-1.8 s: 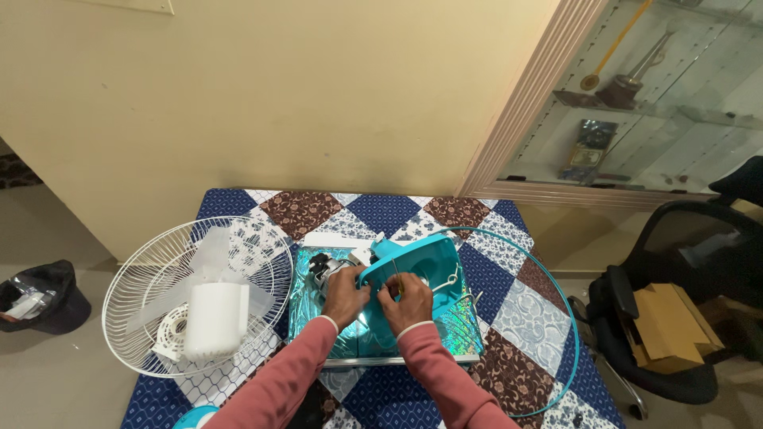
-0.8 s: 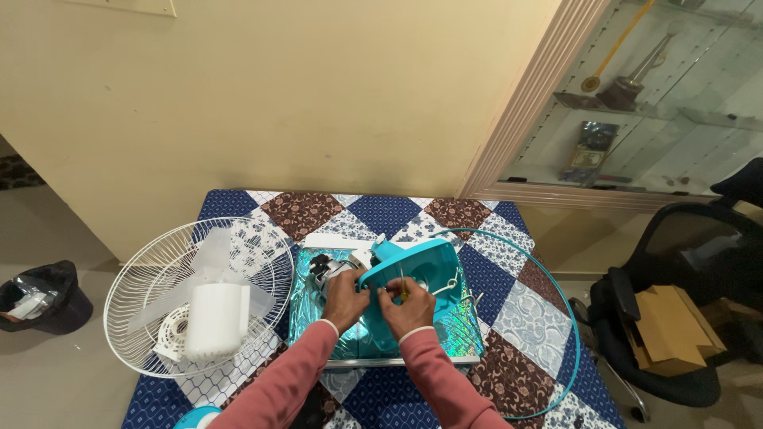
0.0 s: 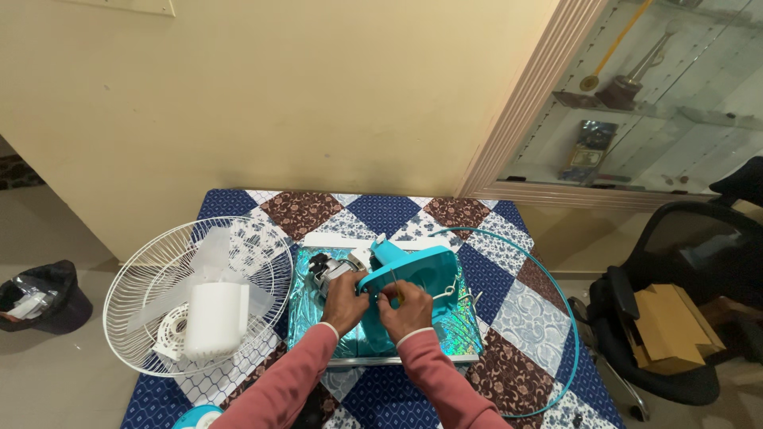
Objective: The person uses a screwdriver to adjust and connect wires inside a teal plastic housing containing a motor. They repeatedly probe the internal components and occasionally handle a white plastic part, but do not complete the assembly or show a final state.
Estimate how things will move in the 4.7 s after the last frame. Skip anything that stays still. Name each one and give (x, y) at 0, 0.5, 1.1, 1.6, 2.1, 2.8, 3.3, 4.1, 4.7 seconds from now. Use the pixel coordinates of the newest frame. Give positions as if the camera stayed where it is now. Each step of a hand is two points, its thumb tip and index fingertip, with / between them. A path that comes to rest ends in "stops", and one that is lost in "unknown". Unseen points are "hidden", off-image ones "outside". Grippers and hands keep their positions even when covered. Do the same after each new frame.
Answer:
teal fan base housing with attached motor: (410, 279) (410, 281) (409, 283) (409, 284) (410, 286) (411, 296) (411, 297) (406, 300) (412, 308)
yellow-handled screwdriver: (396, 290) (399, 294) (407, 295) (401, 296) (398, 297) (406, 302) (411, 305) (402, 318) hidden
left hand: (364, 294)/(371, 284) (366, 295)/(371, 283) (366, 296)/(372, 281) (365, 298)/(371, 282) (364, 301)/(372, 285) (367, 312)/(378, 293) (364, 310)/(375, 292) (363, 312)/(369, 292) (330, 344)/(326, 337)
right hand: (381, 296)/(387, 294) (383, 294)/(389, 296) (383, 292)/(391, 296) (383, 300)/(391, 299) (381, 300)/(388, 297) (385, 315)/(386, 301) (383, 311)/(391, 314) (376, 321)/(374, 312) (333, 342)/(339, 331)

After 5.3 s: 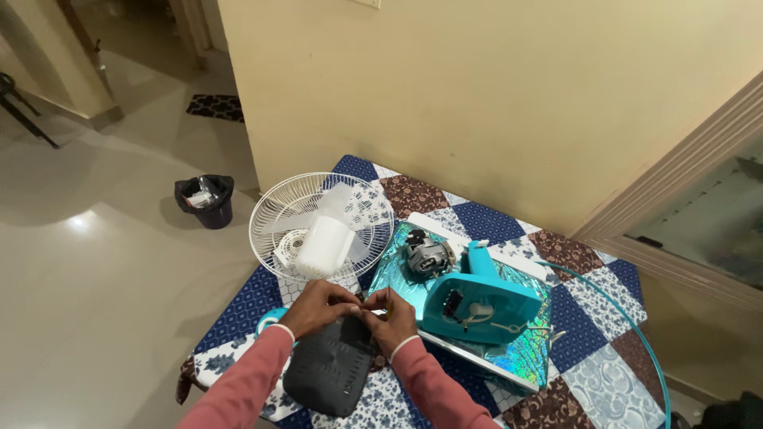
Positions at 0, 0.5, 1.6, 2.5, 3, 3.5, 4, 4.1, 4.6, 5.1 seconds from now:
teal fan base housing with attached motor: (480, 304) (480, 304) (480, 304) (480, 304) (480, 304) (480, 304) (470, 309) (473, 307) (477, 313) (483, 324)
yellow-handled screwdriver: hidden hidden (336, 379) (344, 376) (369, 358) (453, 398) (499, 382) (503, 378) (475, 371) (471, 368)
small screw: (361, 309) (305, 312) hidden hidden hidden hidden hidden hidden hidden hidden
left hand: (355, 309)/(357, 303) (294, 312)/(301, 308) (276, 350)/(280, 348) (275, 345)/(287, 342) (303, 317)/(307, 313) (386, 335)/(392, 326) (443, 316)/(420, 275) (445, 315)/(425, 282) (455, 317)/(438, 292) (468, 326)/(457, 317)
right hand: (357, 309)/(369, 304) (309, 316)/(323, 308) (315, 377)/(323, 366) (326, 378)/(332, 369) (343, 361)/(353, 349) (427, 389)/(439, 382) (490, 392)/(495, 376) (492, 387)/(499, 372) (471, 381)/(472, 367) (467, 380)/(468, 367)

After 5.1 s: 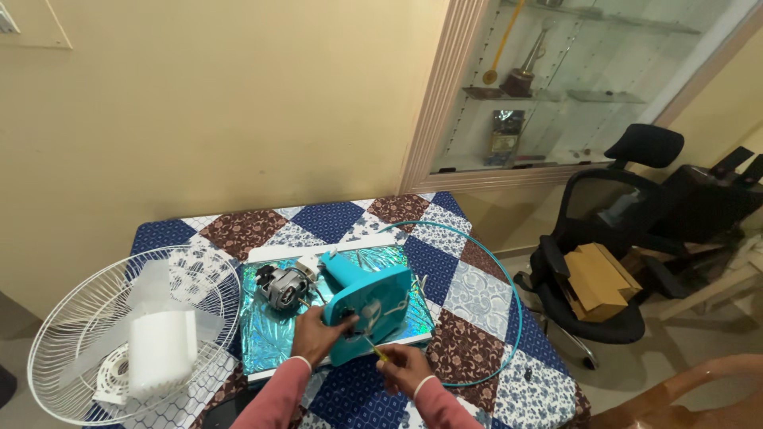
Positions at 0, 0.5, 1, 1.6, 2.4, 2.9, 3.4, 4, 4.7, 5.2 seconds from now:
teal fan base housing with attached motor: (367, 310) (352, 274) (340, 270) (345, 273) (357, 274) stops
yellow-handled screwdriver: (378, 352) (379, 320) (363, 312) (367, 316) (381, 316) (380, 318) (376, 318) (370, 314) stops
left hand: (356, 320)/(343, 318) (334, 286)/(330, 285) (318, 280)/(316, 282) (323, 282)/(320, 285) (338, 282)/(330, 284) (341, 282)/(333, 287) (338, 283)/(331, 289) (342, 284)/(330, 290) (342, 279)/(333, 284) (339, 280)/(330, 283)
right hand: (379, 364)/(375, 351) (384, 327)/(381, 320) (362, 309)/(366, 307) (366, 313)/(370, 313) (379, 316)/(384, 316) (380, 316)/(383, 316) (378, 316)/(382, 314) (371, 314)/(378, 317) (383, 316)/(376, 312) (376, 317)/(374, 308)

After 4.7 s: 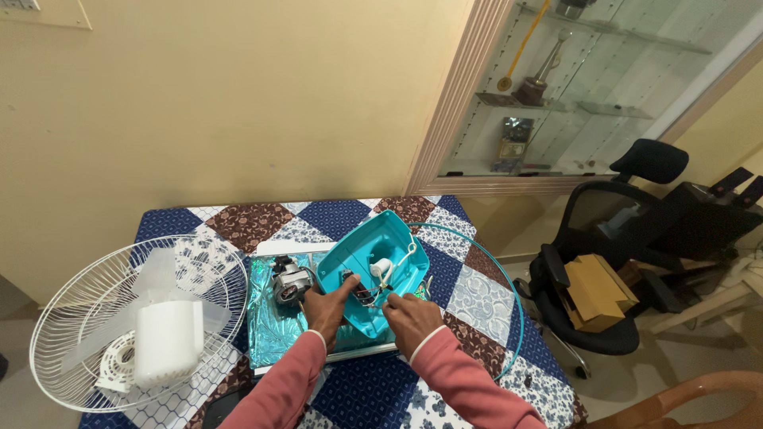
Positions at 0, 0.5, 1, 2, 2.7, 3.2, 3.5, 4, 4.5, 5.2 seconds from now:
right hand: (398, 317)/(391, 312) (391, 317)/(389, 308) (388, 305)/(397, 307) (382, 320)/(390, 303) (390, 310)/(389, 309) (382, 311)/(394, 311) stops

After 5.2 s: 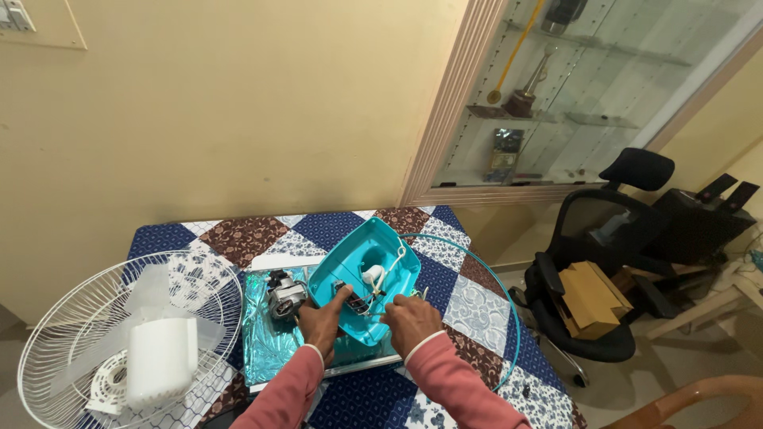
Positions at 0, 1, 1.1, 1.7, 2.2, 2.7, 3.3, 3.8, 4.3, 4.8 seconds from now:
yellow-handled screwdriver: (381, 315) (380, 313) (380, 312) (384, 311) (380, 310) (379, 310) (378, 307) (376, 307) (373, 304) (372, 301)
right hand: (382, 318)/(392, 319) (381, 318)/(387, 316) (384, 317)/(386, 315) (378, 324)/(387, 304) (383, 316)/(385, 311) (391, 317)/(378, 308) (381, 312)/(386, 309) (392, 309)/(378, 308) (374, 306)/(386, 309) (377, 307)/(379, 304)

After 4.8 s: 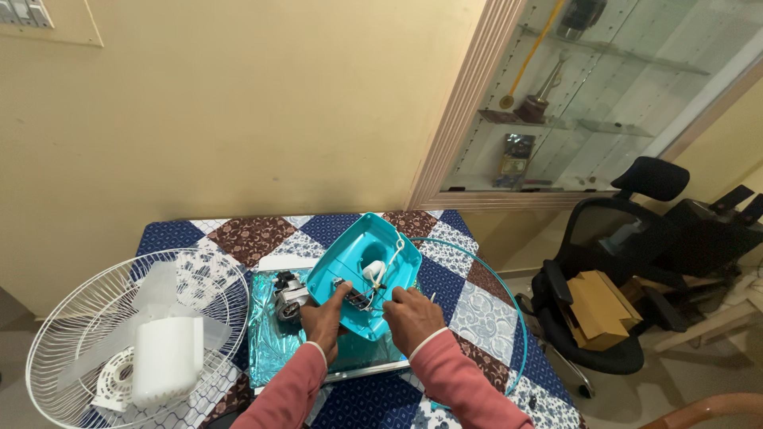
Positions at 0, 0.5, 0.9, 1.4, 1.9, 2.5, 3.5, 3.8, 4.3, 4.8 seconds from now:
right hand: (385, 316)/(388, 314) (388, 312)/(393, 310) (368, 308)/(374, 302) (367, 309)/(367, 302) (368, 306)/(373, 303) (368, 314)/(367, 305) (368, 317)/(369, 307) (369, 318)/(368, 309) (369, 311)/(376, 310) (370, 323)/(371, 310)

